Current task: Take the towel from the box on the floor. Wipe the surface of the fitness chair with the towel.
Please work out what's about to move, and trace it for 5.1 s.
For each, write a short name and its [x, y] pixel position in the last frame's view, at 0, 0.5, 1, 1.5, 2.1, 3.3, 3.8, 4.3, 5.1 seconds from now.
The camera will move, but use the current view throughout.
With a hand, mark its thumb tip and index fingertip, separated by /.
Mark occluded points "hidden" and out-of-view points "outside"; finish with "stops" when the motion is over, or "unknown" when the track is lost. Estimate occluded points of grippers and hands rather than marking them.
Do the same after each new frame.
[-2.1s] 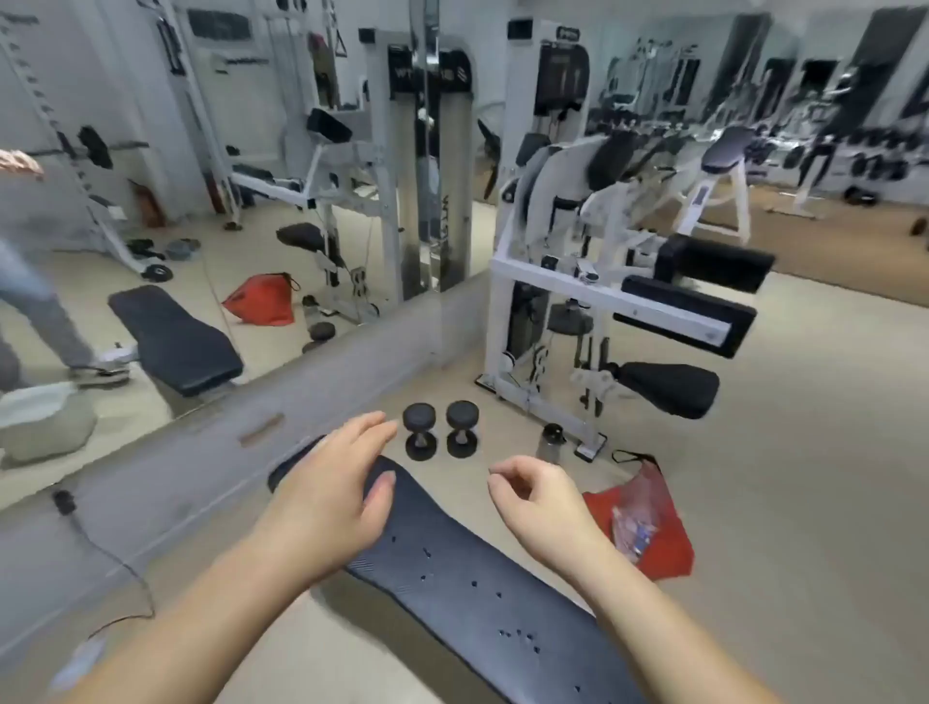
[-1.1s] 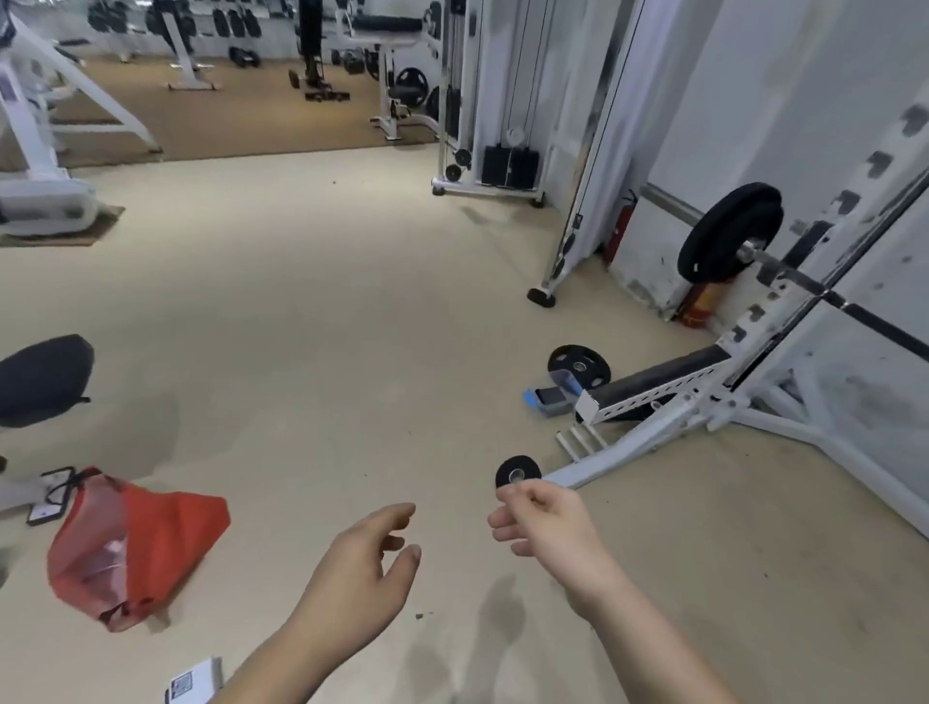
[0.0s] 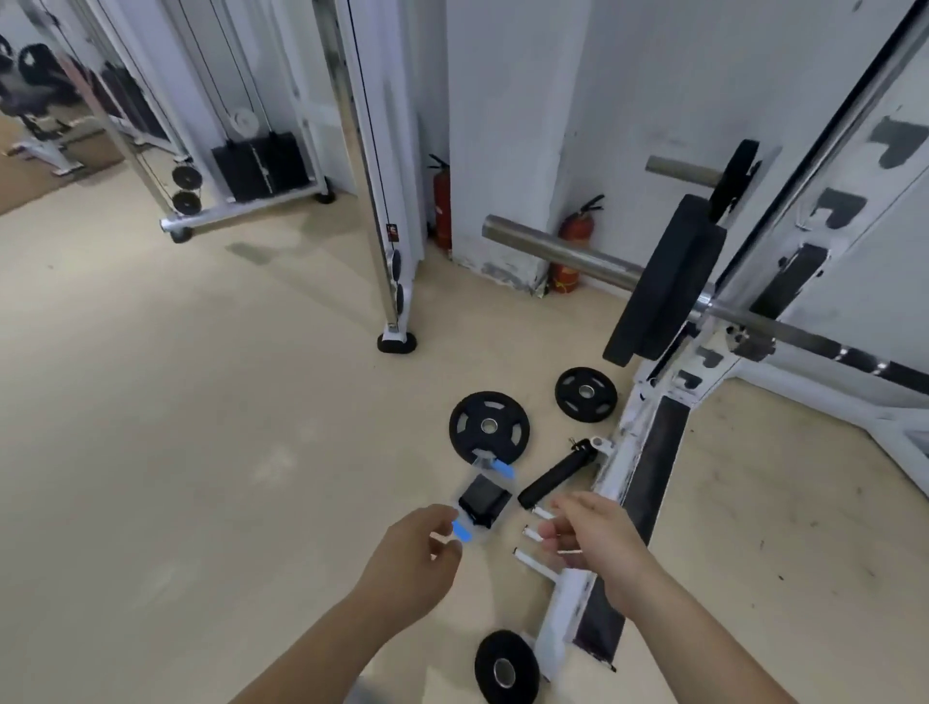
dark grey folded towel: [483, 499] [483, 499] [483, 499] [490, 498] [478, 481] outside hidden hidden hidden
left hand: [455, 542]/[461, 515] [423, 412]/[432, 406] [462, 467]/[467, 466] [453, 485]/[461, 474] [463, 467]/[473, 460] outside unknown
right hand: [560, 503]/[547, 509] [488, 426]/[482, 431] [486, 489]/[486, 490] [486, 494]/[497, 507] [483, 474]/[486, 474] outside unknown

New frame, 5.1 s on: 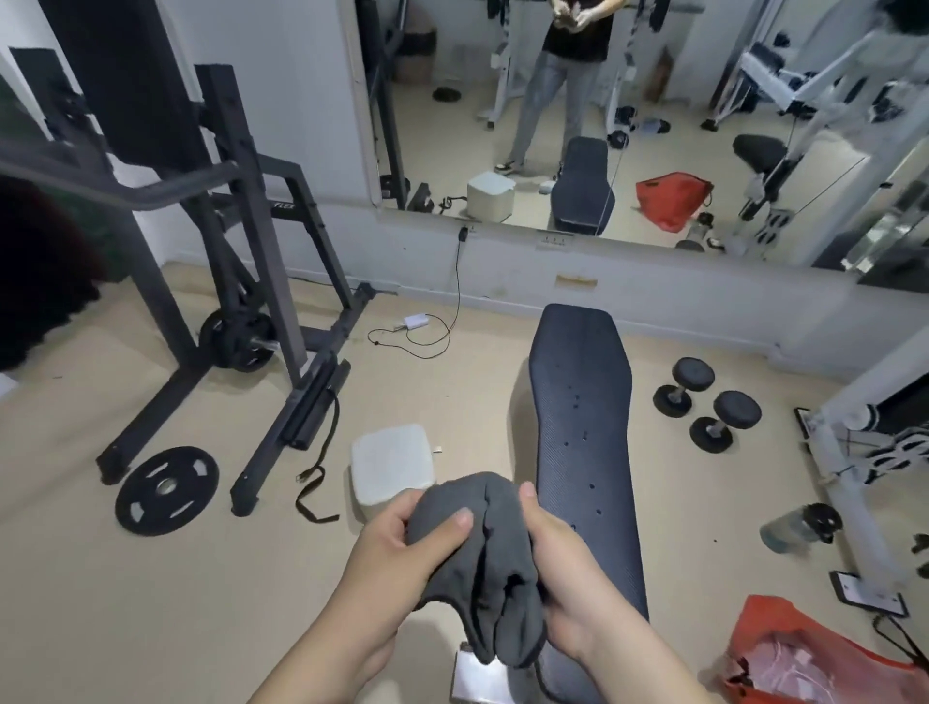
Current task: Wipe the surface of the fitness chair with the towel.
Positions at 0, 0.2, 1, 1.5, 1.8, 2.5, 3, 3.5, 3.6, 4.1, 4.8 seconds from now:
dark grey folded towel: [486, 563] [450, 439] [525, 297] [591, 304] [629, 311] [600, 372] [598, 372] [592, 366] [599, 365] [583, 347] [582, 329]
left hand: [474, 523]/[466, 515] [438, 386]/[436, 392] [524, 270]/[525, 272] [561, 288]/[561, 284] [583, 281]/[585, 278] [568, 342]/[572, 342] [559, 343]/[559, 344] [543, 338]/[538, 337] [542, 338]/[540, 338] [543, 330]/[542, 330] [541, 321]/[543, 323]
right hand: [529, 486]/[480, 513] [459, 423]/[441, 436] [571, 294]/[556, 294] [615, 285]/[616, 293] [652, 305]/[648, 307] [576, 373]/[581, 380] [583, 364]/[601, 364] [578, 360]/[596, 359] [584, 356]/[603, 358] [568, 344]/[584, 340] [566, 326]/[581, 322]

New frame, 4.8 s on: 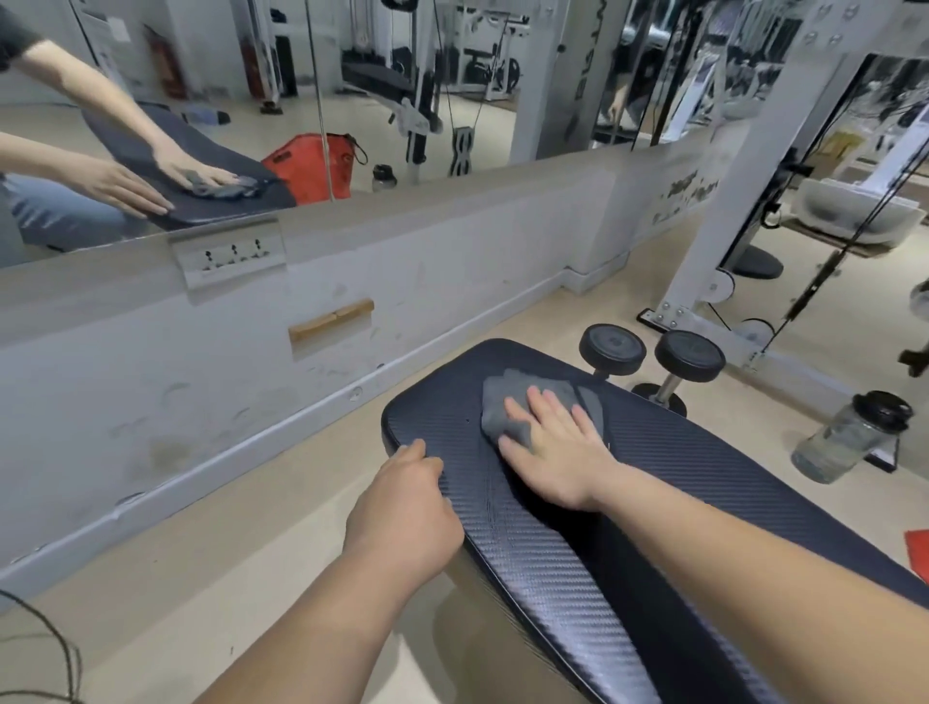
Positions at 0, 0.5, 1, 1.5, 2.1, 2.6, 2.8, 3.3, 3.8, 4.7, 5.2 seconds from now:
dark grey folded towel: [541, 414] [492, 445] [490, 394] [556, 372] [494, 462] [506, 373] [633, 405] [643, 551] [675, 521] [786, 577] [775, 614]
left hand: [439, 488]/[443, 485] [417, 487]/[435, 475] [419, 474]/[430, 469] [416, 479]/[433, 467] [406, 480]/[412, 473] [409, 474]/[408, 443] [447, 470]/[447, 436] [597, 567]/[658, 486] [731, 600]/[713, 527] [874, 644]/[843, 570] [891, 686]/[837, 590]
right hand: [503, 438]/[509, 396] [467, 487]/[457, 430] [455, 423]/[458, 381] [527, 388]/[537, 356] [467, 521]/[449, 455] [476, 397]/[480, 362] [600, 420]/[610, 386] [658, 553]/[629, 517] outside outside outside

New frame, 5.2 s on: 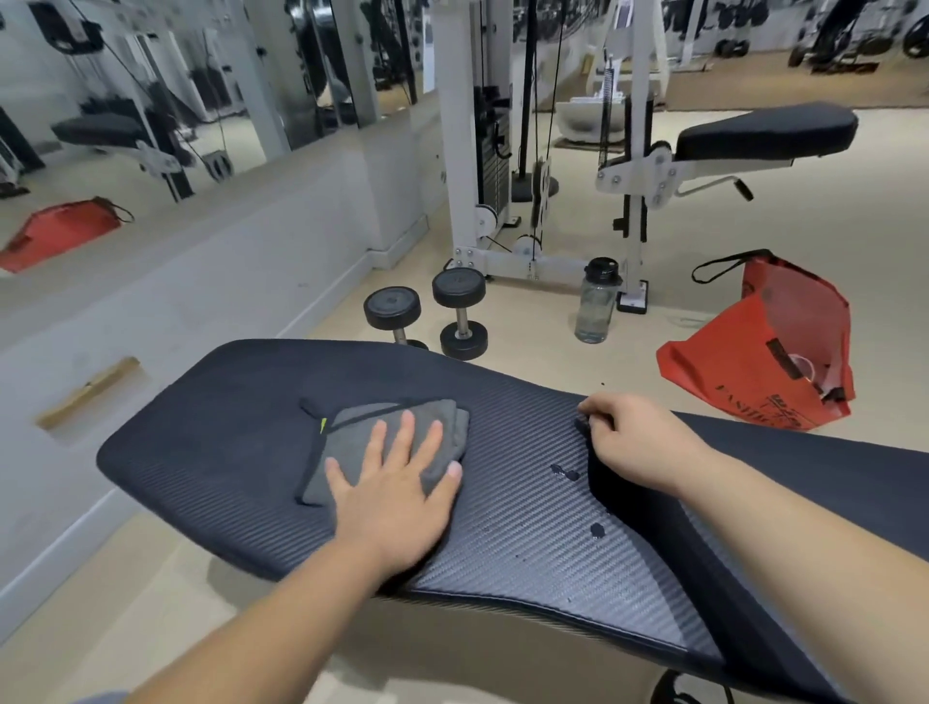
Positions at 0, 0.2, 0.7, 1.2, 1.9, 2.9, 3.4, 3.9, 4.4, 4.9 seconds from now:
dark grey folded towel: [386, 453] [436, 487] [466, 430] [572, 485] [438, 486] [389, 481] [401, 475] [486, 397] [598, 446] [701, 496]
left hand: [455, 461]/[440, 417] [493, 531]/[488, 466] [527, 450]/[514, 405] [596, 545]/[614, 485] [509, 514]/[492, 457] [461, 514]/[448, 455] [301, 483]/[338, 467] [318, 455]/[358, 430] [523, 501]/[561, 494] [592, 494]/[622, 488]
right hand: [598, 418]/[577, 413] [611, 422]/[590, 419] [644, 411]/[622, 405] [664, 415]/[645, 416] [593, 420]/[582, 415] [482, 437]/[468, 425] [387, 544]/[369, 461] [449, 419]/[461, 384] [602, 490]/[582, 443] [695, 560]/[657, 497]

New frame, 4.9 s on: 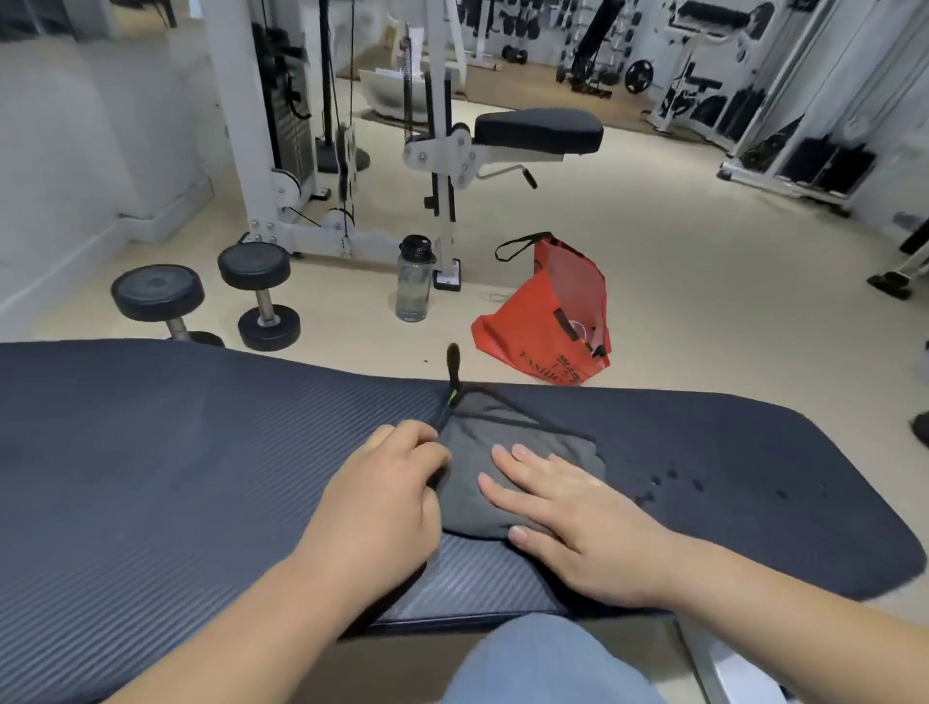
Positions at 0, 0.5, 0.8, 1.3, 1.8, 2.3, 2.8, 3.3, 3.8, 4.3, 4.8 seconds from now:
dark grey folded towel: [515, 464] [552, 398] [579, 536] [659, 486] [675, 424] [679, 426] [782, 488] [852, 498] [722, 421] [811, 442] [752, 489]
left hand: [415, 486]/[445, 472] [441, 476]/[470, 454] [484, 466]/[518, 455] [592, 522]/[602, 505] [584, 513]/[586, 492] [582, 518]/[590, 492] [681, 535]/[693, 511] [743, 527]/[742, 516] [612, 464]/[621, 440] [614, 466]/[632, 443] [636, 481]/[660, 463]
right hand: [514, 528]/[478, 473] [519, 410]/[514, 376] [575, 598]/[533, 531] [643, 548]/[606, 486] [636, 436]/[631, 402] [649, 447]/[638, 413] [773, 529]/[743, 485] [831, 532]/[803, 489] [690, 431]/[682, 401] [773, 456]/[769, 426] [760, 534]/[727, 490]

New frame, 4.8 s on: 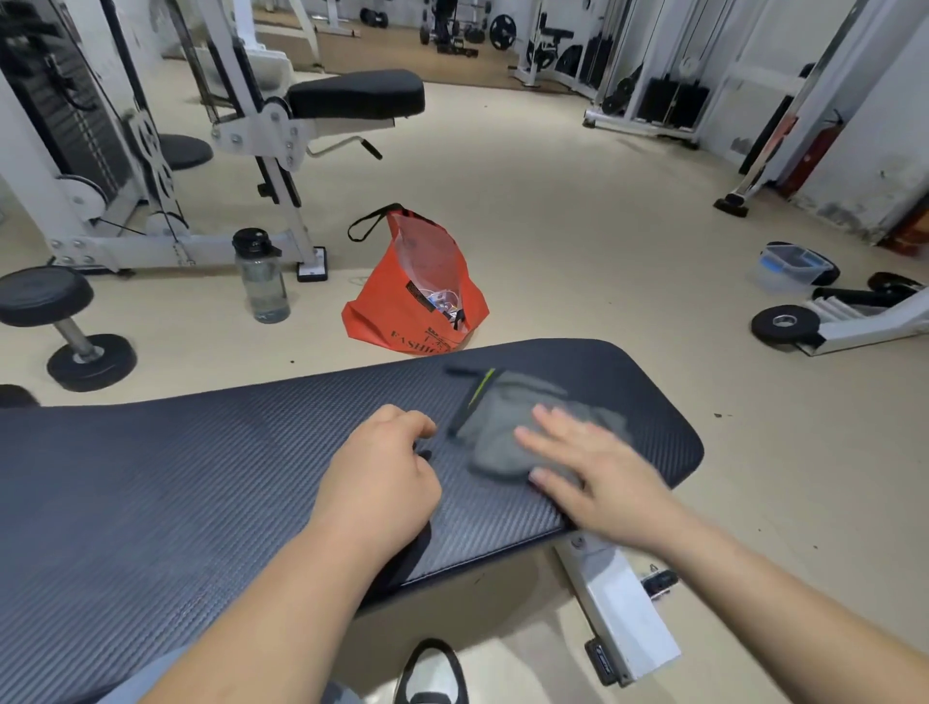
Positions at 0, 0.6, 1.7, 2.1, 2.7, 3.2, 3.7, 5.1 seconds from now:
dark grey folded towel: [534, 428] [550, 510] [544, 384] [492, 407] [524, 373] [483, 373] [540, 367] [251, 440]
left hand: [403, 452]/[436, 426] [440, 475]/[474, 446] [420, 423]/[433, 402] [466, 436]/[465, 397] [580, 417]/[571, 375] [535, 419]/[532, 380] [572, 418]/[584, 386] [301, 495]/[321, 441]
right hand: [535, 470]/[522, 433] [595, 516]/[565, 516] [490, 397]/[496, 362] [553, 355]/[536, 346] [684, 389]/[656, 399] [680, 393]/[654, 403] [670, 393]/[653, 406] [335, 384]/[332, 390]

